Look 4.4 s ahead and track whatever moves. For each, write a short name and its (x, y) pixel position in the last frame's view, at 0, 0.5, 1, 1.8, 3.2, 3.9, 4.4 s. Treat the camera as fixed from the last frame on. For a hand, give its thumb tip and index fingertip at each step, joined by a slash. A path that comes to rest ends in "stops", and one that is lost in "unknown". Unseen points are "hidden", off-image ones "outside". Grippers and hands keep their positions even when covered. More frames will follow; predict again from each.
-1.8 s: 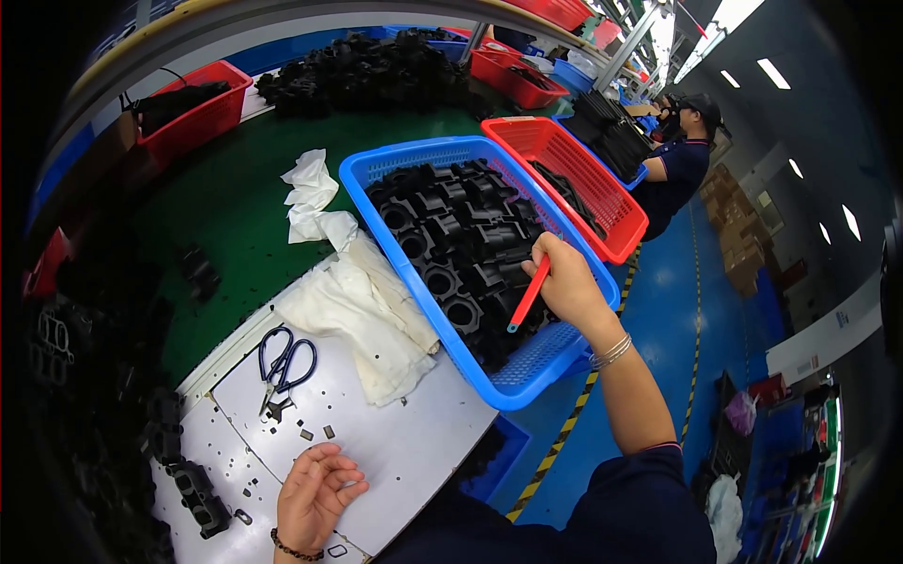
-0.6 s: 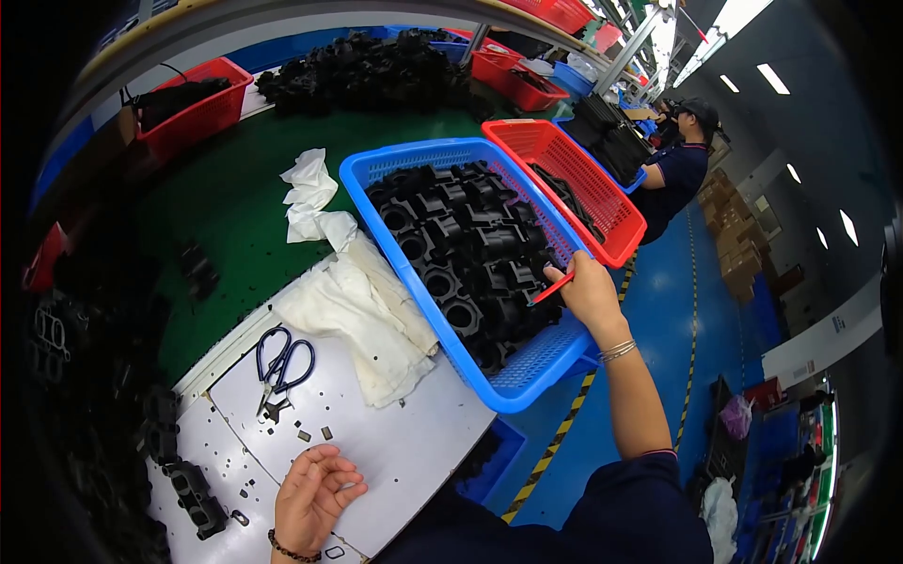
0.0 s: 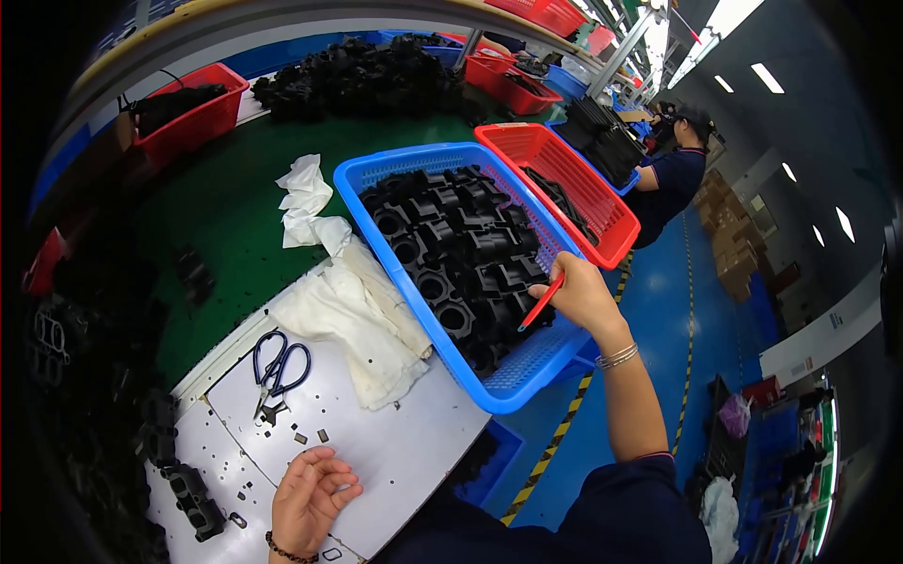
red craft knife: (542, 302) (558, 309) (255, 429) (275, 427) (262, 433) stops
black plastic housing: (195, 501) (195, 501) (195, 501) (210, 478) (233, 489) (237, 492) (240, 496)
left hand: (306, 464)/(328, 452) (332, 455)/(352, 440) (236, 556)/(190, 548) (194, 497)/(192, 443) (175, 480)/(219, 458) (180, 477)/(230, 464) (184, 478)/(233, 467)
right hand: (532, 293)/(561, 283) (545, 279)/(562, 273) (206, 414)/(220, 431) (227, 431)/(222, 415) (230, 463)/(236, 459) (234, 463)/(246, 461) (237, 465)/(247, 465)

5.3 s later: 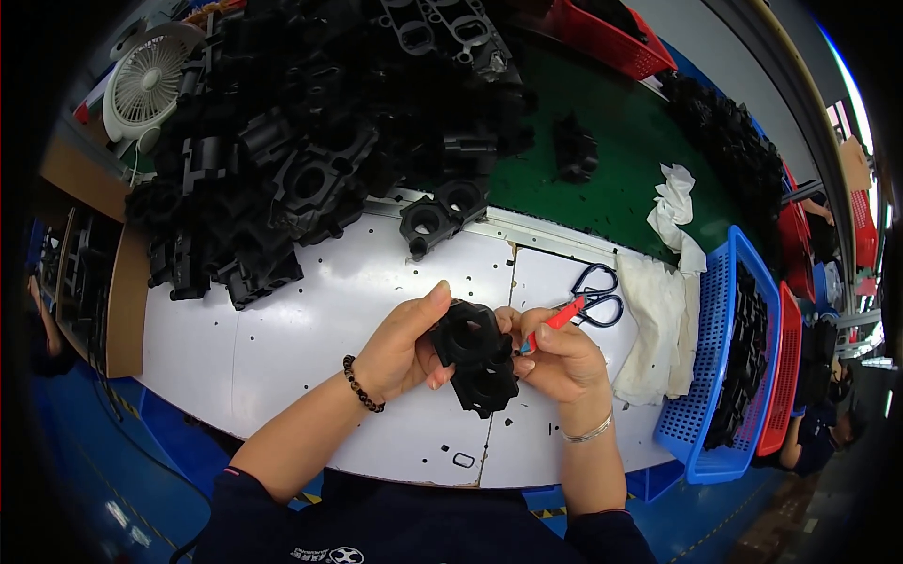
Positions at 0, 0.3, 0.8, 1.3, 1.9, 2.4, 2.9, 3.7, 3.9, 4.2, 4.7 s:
red craft knife: (553, 324) (614, 323) (554, 358) (591, 348) (586, 347) (588, 352) (573, 354) (549, 352) (591, 352) (583, 350) (558, 374)
black plastic housing: (474, 357) (475, 349) (486, 326) (509, 314) (505, 342) (513, 304) (508, 303) (478, 303) (464, 305) (438, 317) (456, 334)
left hand: (433, 275)/(483, 332) (426, 274)/(479, 320) (424, 272)/(477, 296) (462, 315)/(476, 278) (466, 311)/(487, 295) (456, 309)/(472, 278) (464, 317)/(481, 287) (466, 313)/(468, 268) (452, 300)/(455, 258) (405, 260)/(467, 267) (434, 278)/(490, 284)
right hand: (536, 327)/(539, 344) (561, 294)/(555, 308) (510, 312)/(503, 293) (546, 295)/(504, 296) (535, 304)/(497, 309) (550, 298)/(528, 279) (533, 305)/(539, 276) (495, 326)/(516, 271) (575, 327)/(551, 263) (572, 319)/(529, 296) (487, 361)/(495, 343)

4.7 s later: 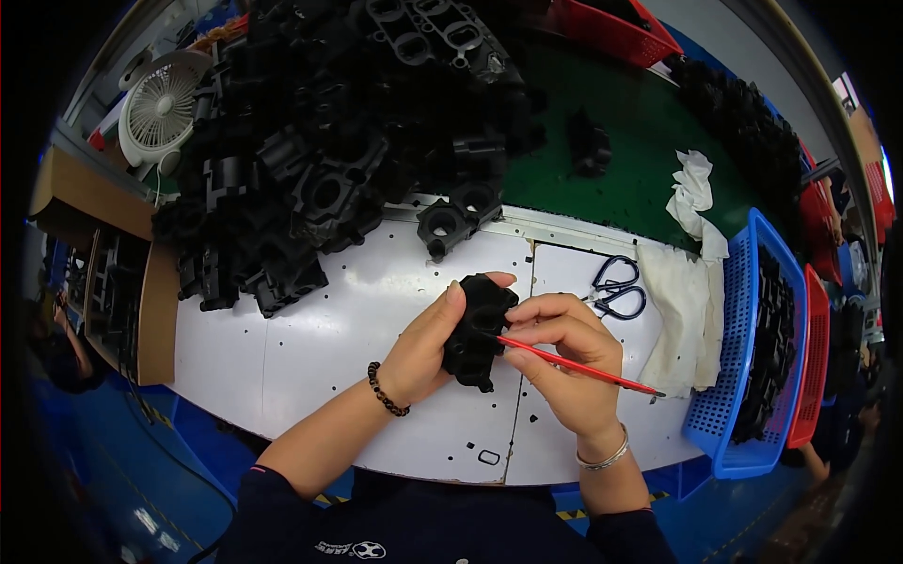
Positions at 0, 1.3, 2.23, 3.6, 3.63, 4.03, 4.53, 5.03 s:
red craft knife: (577, 367) (586, 385) (583, 365) (590, 367) (590, 367) (617, 356) (641, 339) (573, 381)
black plastic housing: (477, 331) (481, 331) (482, 335) (483, 325) (482, 325) (489, 345) (477, 331) (457, 323)
left hand: (452, 277)/(510, 281) (462, 288)/(502, 284) (464, 288)/(510, 295) (465, 284)/(498, 278) (464, 284)/(498, 279) (466, 287)/(513, 311) (461, 282)/(509, 282) (425, 263)/(496, 265)
right hand: (507, 356)/(513, 338) (517, 369)/(526, 358) (514, 353)/(518, 352) (547, 324)/(559, 317) (549, 321)/(561, 315) (591, 298)/(596, 295) (600, 295)/(606, 289) (502, 376)/(507, 362)

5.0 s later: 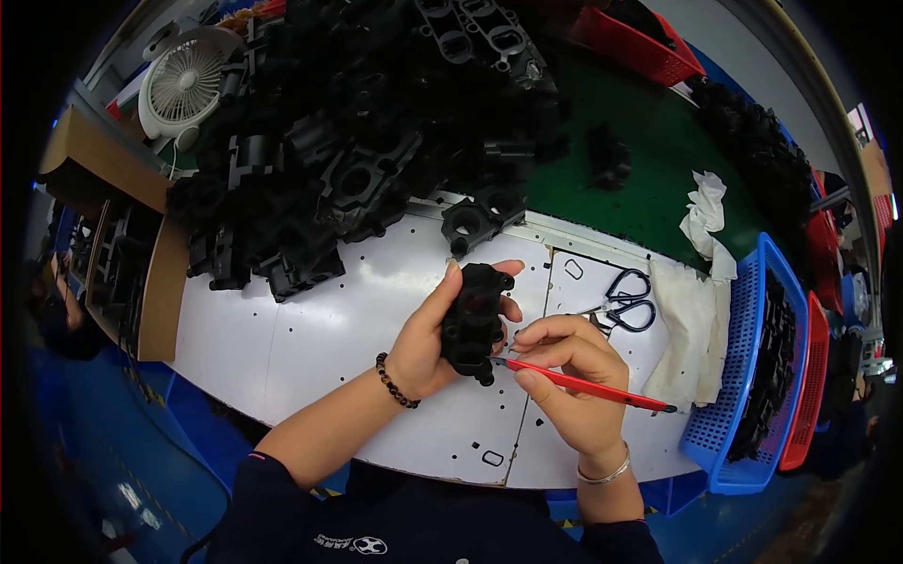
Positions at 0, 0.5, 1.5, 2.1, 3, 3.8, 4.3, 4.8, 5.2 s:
red craft knife: (586, 386) (565, 394) (674, 376) (586, 358) (609, 351) (645, 391) (796, 489) (768, 461) (765, 461)
black plastic housing: (474, 321) (482, 320) (473, 319) (524, 334) (541, 313) (576, 330) (795, 440) (772, 437) (770, 435)
left hand: (448, 260)/(516, 268) (455, 264)/(518, 271) (436, 259)/(517, 266) (528, 368)/(516, 258) (513, 334)/(506, 267) (456, 284)/(477, 264) (470, 294)/(481, 281) (471, 296)/(476, 284) (470, 304)/(480, 287)
right hand: (517, 377)/(523, 363) (495, 391)/(506, 379) (627, 316)/(647, 310) (531, 376)/(563, 284) (559, 342)/(587, 288) (636, 335)/(634, 329) (800, 459)/(792, 462) (782, 451)/(778, 456) (776, 451)/(774, 457)

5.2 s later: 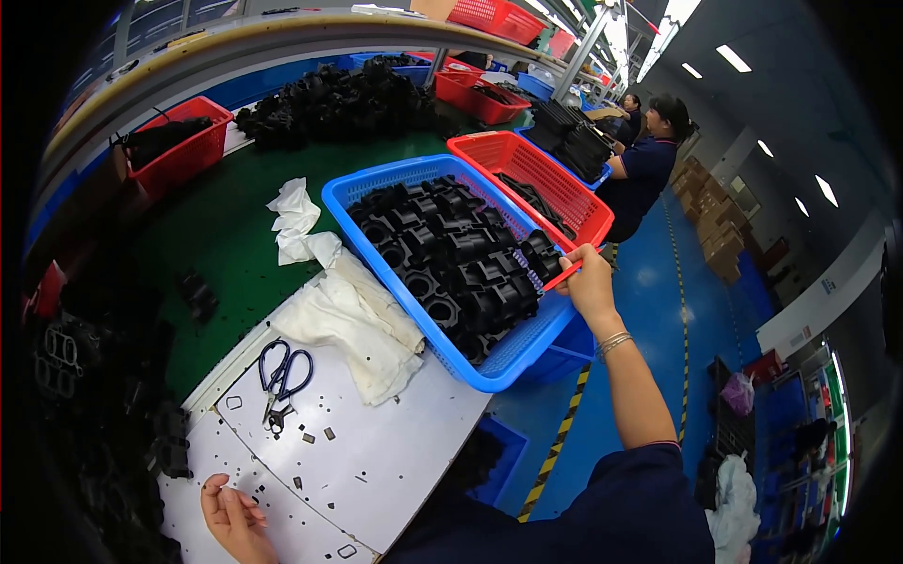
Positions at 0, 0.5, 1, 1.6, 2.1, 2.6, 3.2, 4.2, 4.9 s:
red craft knife: (564, 274) (546, 281) (553, 311) (198, 400) (259, 456) (285, 472) (285, 488) (290, 415) (301, 482)
black plastic housing: (542, 258) (529, 279) (483, 293) hidden hidden hidden hidden hidden hidden
black plastic housing: (171, 440) (171, 440) (171, 440) (177, 438) (236, 504) (238, 501) (236, 503) (236, 504) (244, 504)
left hand: (228, 489)/(223, 472) (231, 488)/(224, 471) (241, 482)/(241, 471) (180, 498)/(192, 492) (223, 488)/(217, 452) (216, 489)/(220, 457) (214, 488)/(217, 457) (220, 486)/(220, 460) (262, 498)/(239, 473)
right hand: (563, 257)/(568, 262) (548, 270)/(556, 273) (495, 278)/(516, 290) (183, 406)/(197, 393) (225, 459)/(231, 439) (261, 493)/(242, 477) (260, 506)/(248, 498) (249, 421)/(245, 414) (267, 467)/(264, 467)

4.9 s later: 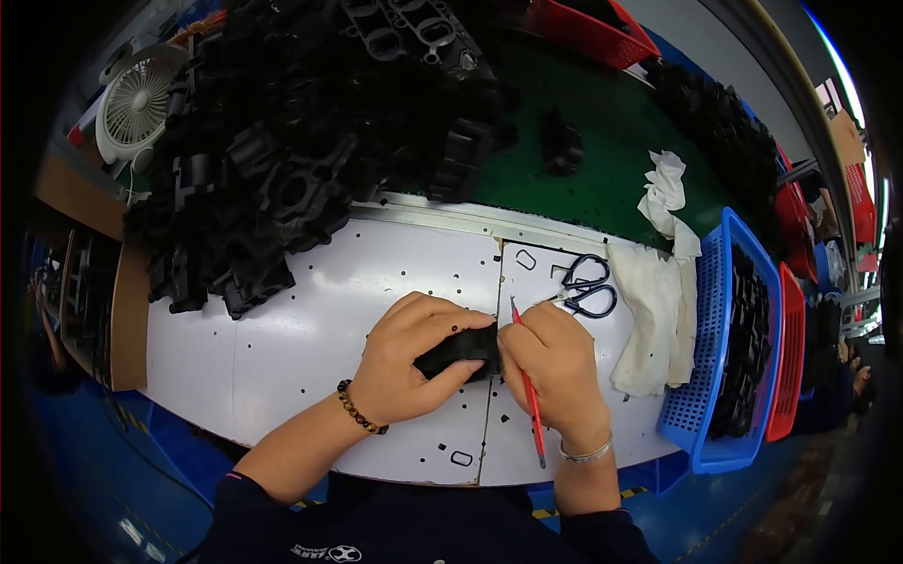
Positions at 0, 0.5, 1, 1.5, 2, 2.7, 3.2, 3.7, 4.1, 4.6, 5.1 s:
red craft knife: (529, 388) (540, 377) (585, 374) (561, 383) (574, 361) (581, 377) (575, 387) (566, 391) (551, 376) (616, 368) (605, 369)
black plastic housing: (460, 352) (454, 352) (448, 349) (451, 350) (449, 361) (447, 377) (447, 377) (460, 385) (449, 376) (457, 365) (440, 351)
left hand: (472, 360)/(482, 321) (457, 338)/(467, 303) (453, 332)/(459, 299) (460, 340)/(462, 301) (456, 335)/(480, 311) (463, 357)/(496, 328) (469, 351)/(497, 338) (479, 361)/(505, 347) (469, 349)/(497, 339) (477, 372)/(488, 315) (450, 328)/(475, 293)
right hand: (508, 342)/(513, 343) (494, 331)/(498, 340) (532, 332)/(527, 333) (499, 343)/(507, 331) (518, 363)/(518, 356) (499, 392)/(514, 375) (496, 388)/(516, 375) (518, 328)/(537, 326) (494, 350)/(489, 330) (566, 313)/(544, 338) (553, 313)/(537, 306)

